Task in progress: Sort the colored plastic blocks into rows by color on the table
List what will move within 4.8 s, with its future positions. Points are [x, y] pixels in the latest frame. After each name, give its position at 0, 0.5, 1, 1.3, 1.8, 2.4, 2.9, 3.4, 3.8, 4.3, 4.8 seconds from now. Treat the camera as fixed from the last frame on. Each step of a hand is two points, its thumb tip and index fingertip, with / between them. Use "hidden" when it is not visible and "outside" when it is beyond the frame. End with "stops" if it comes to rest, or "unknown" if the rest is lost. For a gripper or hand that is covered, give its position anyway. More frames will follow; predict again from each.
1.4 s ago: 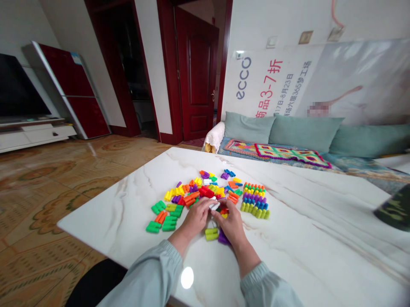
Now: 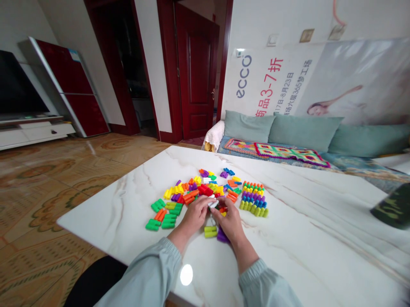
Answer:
green plastic block: [177, 207] [177, 207] [177, 207] [177, 207] [177, 207] hidden hidden [187, 198] [210, 196] [193, 192] [197, 199]
lime green plastic block: [170, 206] [170, 206] [170, 206] [170, 206] [170, 206] [170, 206] [187, 203] [204, 201] [219, 199] [230, 197] hidden
left hand: [206, 206]/[217, 200] [206, 206]/[218, 200] [206, 206]/[218, 200] [206, 206]/[218, 200] [206, 206]/[214, 195] [193, 200]/[199, 194] [186, 216]/[186, 202] [187, 201]/[190, 195] [213, 199]/[212, 194] [192, 193]/[189, 187] [197, 197]/[201, 190]
right hand: [213, 209]/[215, 202] [213, 209]/[215, 202] [213, 209]/[215, 202] [213, 209]/[215, 202] [213, 210]/[216, 197] [220, 205]/[221, 200] [222, 206]/[222, 202] [221, 206]/[220, 203] [221, 203]/[221, 196] [229, 201]/[229, 197] [227, 202]/[225, 199]

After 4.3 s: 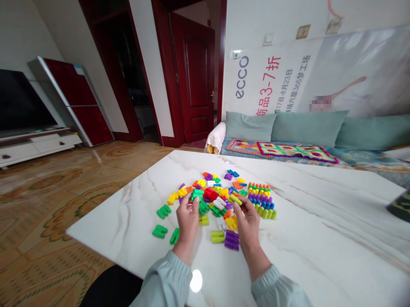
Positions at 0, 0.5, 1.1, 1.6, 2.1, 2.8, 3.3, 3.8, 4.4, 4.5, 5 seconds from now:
white plastic block: [219, 203] [219, 203] [217, 205] [208, 203] [210, 211] [210, 213] [214, 231] stops
purple plastic block: [229, 206] [229, 206] [229, 206] [229, 206] [229, 214] [225, 207] [226, 206] [230, 208] [229, 208] [229, 207] [227, 210]
green plastic block: [197, 195] [202, 203] [212, 207] [220, 211] [220, 211] [220, 211] [220, 211] [220, 211] [220, 211] [220, 211] hidden
red plastic block: [210, 194] [210, 194] [210, 194] [210, 194] [210, 194] [210, 194] [210, 194] [210, 194] [210, 194] [222, 195] [223, 195]
left hand: [197, 197]/[194, 191] [202, 201]/[206, 193] [211, 213]/[218, 199] [203, 205]/[209, 197] [211, 213]/[214, 205] [209, 216]/[214, 205] [205, 200]/[216, 185] [216, 193]/[225, 188] [212, 194]/[218, 183] [216, 204]/[222, 186] [225, 202]/[229, 197]
right hand: [235, 203]/[235, 199] [233, 205]/[230, 201] [223, 216]/[218, 199] [227, 208]/[224, 199] [226, 215]/[224, 201] [228, 214]/[226, 205] [230, 211]/[230, 206] [230, 211]/[227, 207] stops

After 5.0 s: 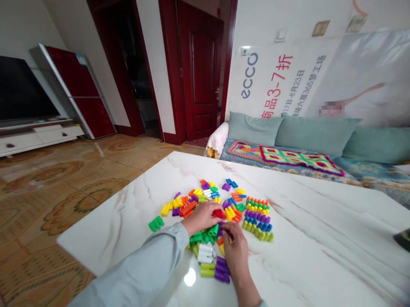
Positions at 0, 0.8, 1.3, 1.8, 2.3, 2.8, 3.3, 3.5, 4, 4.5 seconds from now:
white plastic block: [206, 251] [206, 251] [206, 251] [206, 251] [206, 251] [206, 251] [206, 251] [206, 251] [201, 263] [191, 243]
orange plastic block: [186, 210] [190, 214] [210, 223] [215, 230] [216, 231] [206, 226] hidden hidden hidden hidden
orange plastic block: [192, 206] [207, 214] [218, 220] [222, 227] [223, 230] [232, 233] hidden hidden hidden hidden
red plastic block: [218, 213] [214, 204] stops
left hand: [220, 219]/[224, 213] [189, 218]/[197, 205] [209, 215]/[212, 215] [214, 221]/[218, 224] [213, 226]/[217, 226] [207, 222]/[209, 224] [201, 221]/[204, 206] [209, 260]/[211, 234] [196, 266]/[210, 266] [194, 245]/[197, 230]
right hand: [225, 231]/[221, 228] [225, 231]/[220, 230] [223, 229]/[225, 216] [223, 230]/[223, 224] [224, 232]/[226, 226] [225, 229]/[222, 227] [227, 227]/[229, 211] [230, 226]/[231, 215] [232, 227]/[232, 221] [237, 238]/[237, 233]

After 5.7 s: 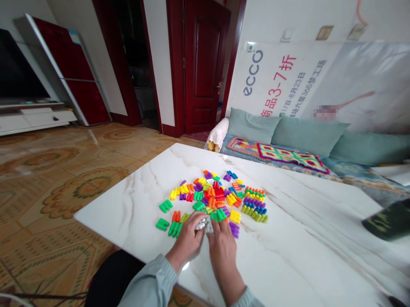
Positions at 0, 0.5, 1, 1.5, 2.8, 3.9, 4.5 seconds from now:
white plastic block: [201, 225] [200, 225] [198, 222] [198, 223] [199, 224] hidden [188, 213]
white plastic block: [209, 227] [208, 233] [225, 227] [230, 219] [247, 219] stops
left hand: [201, 226]/[209, 217] [199, 227]/[208, 217] [202, 222]/[206, 216] [203, 223]/[207, 216] [202, 223]/[207, 216] [212, 183]/[215, 178] [210, 183]/[211, 179]
right hand: [214, 233]/[209, 222] [209, 235]/[203, 229] [224, 225]/[220, 228] [234, 216]/[231, 212] [249, 215]/[245, 213] [219, 229]/[217, 232] [220, 227]/[217, 232]

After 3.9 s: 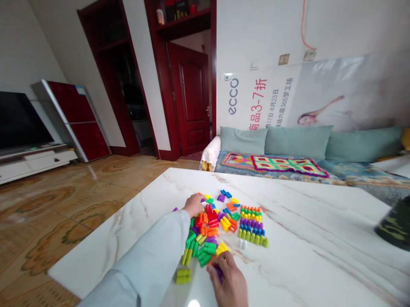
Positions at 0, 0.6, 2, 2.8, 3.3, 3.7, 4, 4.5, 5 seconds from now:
white plastic block: hidden [180, 247] [180, 247] [180, 247] [180, 247] [192, 248] [204, 249] [218, 267] [224, 267]
white plastic block: [203, 201] [202, 201] [261, 262] [256, 248] [252, 247] stops
left hand: [203, 206]/[207, 201] [202, 207]/[202, 202] [213, 265]/[221, 264] [213, 266]/[222, 267] [191, 260]/[201, 248] [176, 253]/[190, 240] [199, 250]/[203, 236] [214, 267]/[223, 253] [216, 270]/[221, 250]
right hand: [211, 264]/[210, 269] [212, 261]/[210, 269] [267, 254]/[261, 249] [262, 248]/[259, 243] [230, 256]/[230, 254] [228, 258]/[226, 261] [222, 265]/[222, 254] [215, 275]/[217, 266] [226, 275]/[223, 265]

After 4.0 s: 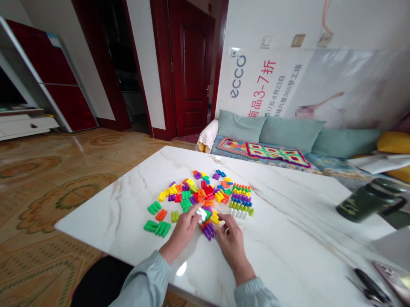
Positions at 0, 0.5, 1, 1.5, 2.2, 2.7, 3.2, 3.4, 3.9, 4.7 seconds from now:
white plastic block: [201, 214] [212, 228] [217, 227] [255, 218] [252, 217] stops
left hand: [197, 214]/[201, 204] [209, 227]/[217, 218] [211, 229]/[216, 215] [210, 225]/[213, 214] [209, 225]/[213, 214] [210, 225]/[213, 215] [210, 225]/[213, 214] [210, 225]/[213, 215] [212, 227]/[217, 229] [212, 226]/[217, 230]
right hand: [216, 226]/[216, 219] [210, 233]/[212, 226] [219, 232]/[217, 226] [253, 219]/[255, 217] [251, 219]/[254, 216] [250, 217]/[256, 213] [224, 226]/[219, 215] [223, 225]/[220, 213] [216, 226]/[216, 232] [216, 225]/[217, 232]

